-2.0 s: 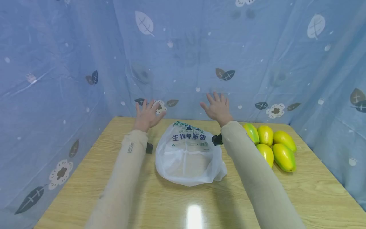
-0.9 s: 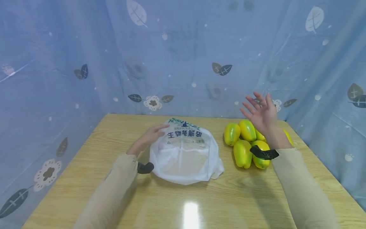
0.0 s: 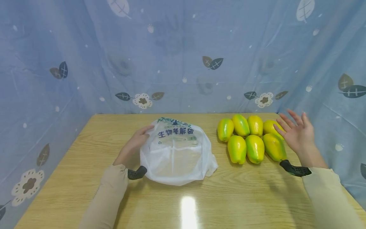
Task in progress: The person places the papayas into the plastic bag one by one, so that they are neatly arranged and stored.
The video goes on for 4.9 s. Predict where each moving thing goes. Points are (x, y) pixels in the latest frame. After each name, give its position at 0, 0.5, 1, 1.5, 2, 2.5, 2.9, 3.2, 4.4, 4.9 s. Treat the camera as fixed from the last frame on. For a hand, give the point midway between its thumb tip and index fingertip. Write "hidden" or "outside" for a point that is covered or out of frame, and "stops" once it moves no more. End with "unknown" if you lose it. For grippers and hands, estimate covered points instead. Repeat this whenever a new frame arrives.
yellow-green papaya: (274, 148) (274, 148) (274, 148) (273, 148) (273, 148) (275, 148) (276, 141) (271, 136) (218, 123) (202, 121)
right hand: (299, 111) (304, 130) unknown

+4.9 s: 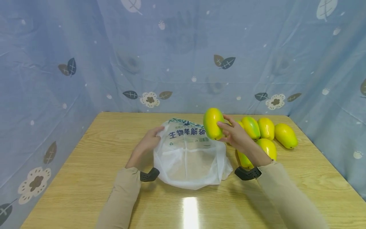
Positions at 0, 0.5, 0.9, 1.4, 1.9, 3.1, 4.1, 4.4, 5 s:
yellow-green papaya: (214, 124) (201, 125) (191, 128) (183, 129) (180, 135) (177, 138) stops
right hand: (222, 118) (207, 119) (196, 122) (188, 124) (184, 129) (182, 132) (189, 130) (197, 125) (222, 120)

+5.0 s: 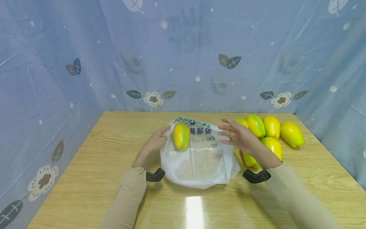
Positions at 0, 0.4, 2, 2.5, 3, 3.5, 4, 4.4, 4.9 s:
right hand: (226, 119) (240, 117) unknown

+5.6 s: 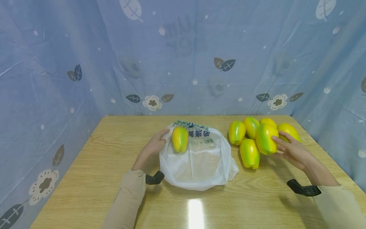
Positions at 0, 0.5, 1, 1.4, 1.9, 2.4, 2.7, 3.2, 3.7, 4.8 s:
yellow-green papaya: (266, 139) (251, 134) (235, 134) (224, 134) (212, 135) (201, 140) (199, 143) (197, 143) (198, 140) (196, 140)
right hand: (279, 134) (262, 129) (244, 127) (233, 127) (219, 128) (208, 133) (204, 136) stops

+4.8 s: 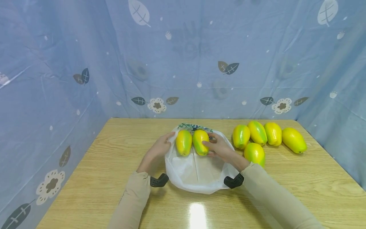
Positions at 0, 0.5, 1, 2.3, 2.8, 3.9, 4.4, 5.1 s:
right hand: (206, 138) (207, 139) (210, 138) (247, 125) (264, 127) (273, 148) (265, 151) (263, 149)

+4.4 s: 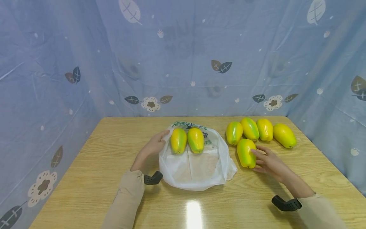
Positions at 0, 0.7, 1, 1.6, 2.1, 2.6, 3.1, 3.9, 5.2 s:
yellow-green papaya: (246, 154) (247, 151) (242, 144) (217, 143) (214, 145) stops
right hand: (257, 149) (255, 147) (251, 141) (224, 138) (219, 141) (219, 140) (220, 141) (235, 131) (242, 130)

